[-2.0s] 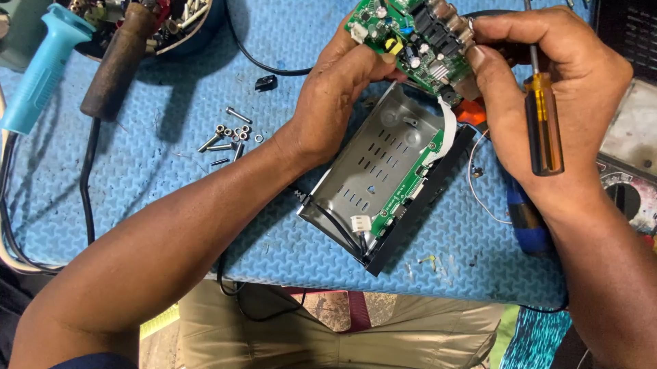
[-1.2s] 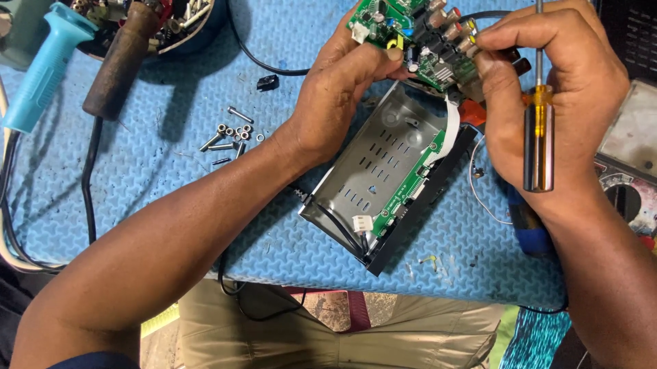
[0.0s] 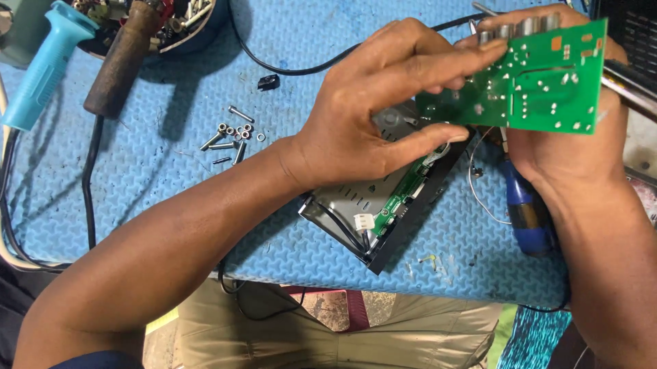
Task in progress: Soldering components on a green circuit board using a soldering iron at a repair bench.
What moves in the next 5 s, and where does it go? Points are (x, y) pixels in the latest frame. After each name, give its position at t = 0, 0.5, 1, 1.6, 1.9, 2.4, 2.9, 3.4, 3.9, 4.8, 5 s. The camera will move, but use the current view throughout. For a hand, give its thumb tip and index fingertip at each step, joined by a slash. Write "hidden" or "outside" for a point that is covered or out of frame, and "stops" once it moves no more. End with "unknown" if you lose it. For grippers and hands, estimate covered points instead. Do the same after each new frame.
green circuit board: (513, 82) (490, 70) (463, 51) (447, 50) (449, 54) (454, 50) (444, 61) stops
amber-handled screwdriver: (621, 82) (632, 82) (590, 70) (570, 79) (576, 78) (579, 75) (569, 81) (561, 84) (554, 82) (566, 81) (569, 81)
left hand: (473, 128)/(486, 49) (471, 112)/(460, 4) (446, 73)/(433, 6) (430, 54)/(420, 6) (389, 9)/(414, 5) (386, 2)/outside outside (388, 2)/outside (367, 114)/(374, 104) outside outside
right hand: (537, 33)/(495, 28) (509, 68)/(506, 79) (489, 62)/(474, 47) (460, 59)/(469, 45) (468, 58)/(477, 50) (472, 60)/(477, 46) (459, 73)/(460, 47) (455, 76)/(455, 62) (453, 70)/(452, 62) (461, 70)/(473, 59) (463, 67)/(467, 63)

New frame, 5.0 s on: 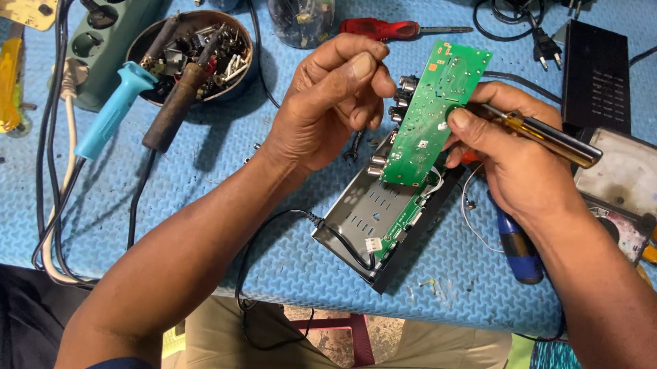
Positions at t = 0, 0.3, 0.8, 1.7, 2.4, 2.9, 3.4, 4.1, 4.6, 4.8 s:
green circuit board: (432, 113) (433, 113) (430, 114) (433, 116) (424, 118) (410, 115) (403, 115) (394, 105) (224, 145) (374, 111)
amber-handled screwdriver: (534, 130) (534, 130) (531, 132) (534, 132) (527, 131) (501, 134) (455, 147) hidden hidden hidden
left hand: (365, 65)/(383, 56) (370, 74)/(383, 63) (374, 83)/(370, 75) (384, 64)/(391, 51) (412, 92)/(422, 90) (396, 86)/(402, 95) (391, 78)/(395, 99) (385, 58)/(398, 72) outside (302, 84)/(313, 74)
right hand: (449, 118)/(453, 114) (449, 119)/(451, 112) (448, 119)/(457, 113) (449, 120)/(450, 115) (442, 122)/(445, 108) (491, 93)/(473, 80) (487, 133)/(467, 92) (389, 82)/(378, 56) (184, 107)/(159, 100) (145, 108)/(129, 105)

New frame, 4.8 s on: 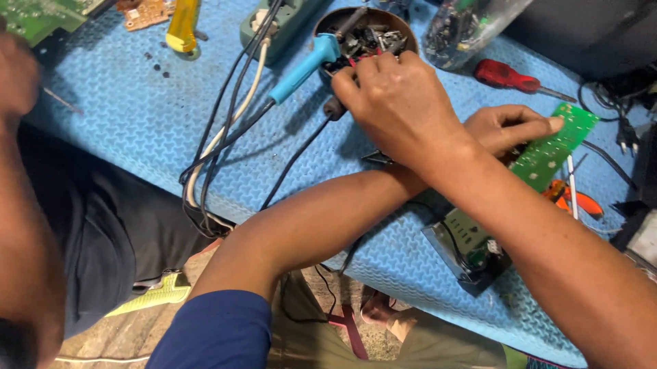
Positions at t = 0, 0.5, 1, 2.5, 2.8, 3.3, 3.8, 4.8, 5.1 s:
green circuit board: (549, 152) (553, 161) (557, 170) (586, 194) (579, 192) (541, 165) (537, 160) (532, 159) (538, 161)
wooden-handled soldering iron: (359, 79) (438, 50) outside (656, 149) (652, 139) outside outside (615, 228) (610, 230)
left hand: (491, 111)/(497, 105) (513, 137)/(521, 139) (561, 139)/(559, 148) outside (567, 206)/(569, 153) (548, 136)/(542, 144) (534, 139)/(531, 148) (514, 158)/(540, 136) (519, 159)/(543, 135)
right hand: (362, 86)/(355, 80) (589, 88)/(567, 103) outside (634, 155)/outside (617, 155)/outside outside outside (609, 237)/(633, 220) (603, 236)/(626, 220)

